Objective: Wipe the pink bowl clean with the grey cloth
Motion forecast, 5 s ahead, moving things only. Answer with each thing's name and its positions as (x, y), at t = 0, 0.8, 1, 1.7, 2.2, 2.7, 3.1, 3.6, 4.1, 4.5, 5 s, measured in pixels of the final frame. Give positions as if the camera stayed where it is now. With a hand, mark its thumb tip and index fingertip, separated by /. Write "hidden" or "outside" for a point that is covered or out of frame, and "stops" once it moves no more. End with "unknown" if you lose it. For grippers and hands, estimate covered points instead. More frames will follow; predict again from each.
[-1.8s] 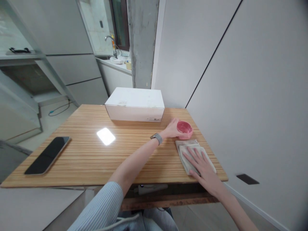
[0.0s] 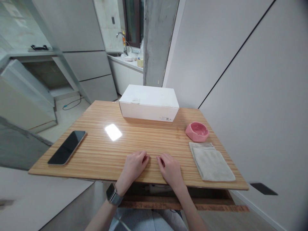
pink bowl: (197, 132) (197, 132) (197, 132) (197, 132) (197, 132) (200, 132) (188, 129) (120, 120) (119, 121) stops
grey cloth: (211, 162) (211, 162) (211, 162) (211, 162) (211, 162) (211, 162) (211, 162) (211, 162) (212, 161) (206, 158) (153, 158)
left hand: (147, 156)/(145, 161) (147, 156)/(145, 160) (147, 156)/(145, 160) (147, 156)/(144, 160) (157, 151)/(157, 149) (207, 143)/(201, 122) (193, 140)/(189, 118) (128, 125)/(115, 113) (125, 126)/(115, 114) (135, 130)/(135, 124) (147, 149)/(137, 136)
right hand: (159, 158)/(160, 164) (157, 159)/(160, 165) (158, 159)/(160, 165) (159, 158)/(160, 164) (159, 159)/(159, 164) (163, 163)/(161, 164) (161, 160)/(161, 164) (160, 158)/(160, 164) (196, 160)/(200, 156) (197, 161)/(195, 156) (174, 154)/(171, 149)

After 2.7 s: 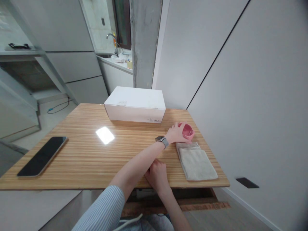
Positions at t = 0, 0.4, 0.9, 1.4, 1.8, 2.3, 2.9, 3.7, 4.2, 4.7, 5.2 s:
pink bowl: (186, 132) (173, 130) (105, 123) (105, 124) (102, 125) stops
grey cloth: (196, 162) (196, 162) (196, 162) (196, 160) (191, 158) (136, 161) (80, 161) (75, 163) stops
left hand: (192, 142)/(187, 122) (177, 140)/(174, 118) (113, 128)/(99, 115) (111, 129)/(101, 116) (119, 133)/(119, 126) (131, 151)/(122, 139) (80, 155)/(80, 144) (134, 159)/(133, 165) stops
right hand: (149, 165)/(148, 167) (147, 162)/(147, 167) (146, 160)/(146, 167) (181, 160)/(185, 156) (182, 161)/(181, 156) (158, 156)/(156, 150) (162, 159)/(160, 157) (146, 160)/(147, 165) stops

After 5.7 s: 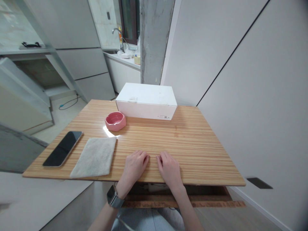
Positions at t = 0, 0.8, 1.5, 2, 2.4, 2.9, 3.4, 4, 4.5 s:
pink bowl: (116, 121) (116, 121) (117, 119) (128, 121) (137, 123) (148, 125) stops
grey cloth: (95, 157) (95, 157) (95, 157) (95, 157) (95, 157) (95, 157) (95, 157) (138, 143) (159, 157)
left hand: (147, 156)/(145, 161) (147, 156)/(146, 160) (129, 120)/(121, 114) unknown
right hand: (159, 157)/(159, 162) (159, 156)/(159, 160) (159, 157)/(159, 160) (159, 157)/(159, 160) (159, 157)/(160, 161) (159, 157)/(160, 161) (159, 157)/(160, 162) (166, 152)/(157, 155) (166, 152)/(162, 149)

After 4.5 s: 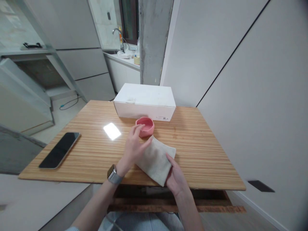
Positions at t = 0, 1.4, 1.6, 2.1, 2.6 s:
pink bowl: (145, 126) (150, 143) (151, 142) (147, 134) (148, 138)
grey cloth: (156, 160) (157, 138) (159, 137) (156, 132) (157, 144)
left hand: (152, 140)/(147, 128) (151, 132)/(157, 135) (151, 132)/(156, 136) (149, 132)/(148, 126) (141, 126)/(153, 131)
right hand: (164, 155)/(160, 152) (159, 153)/(153, 141) (158, 151)/(152, 140) (151, 140)/(146, 134) (150, 152)/(147, 147)

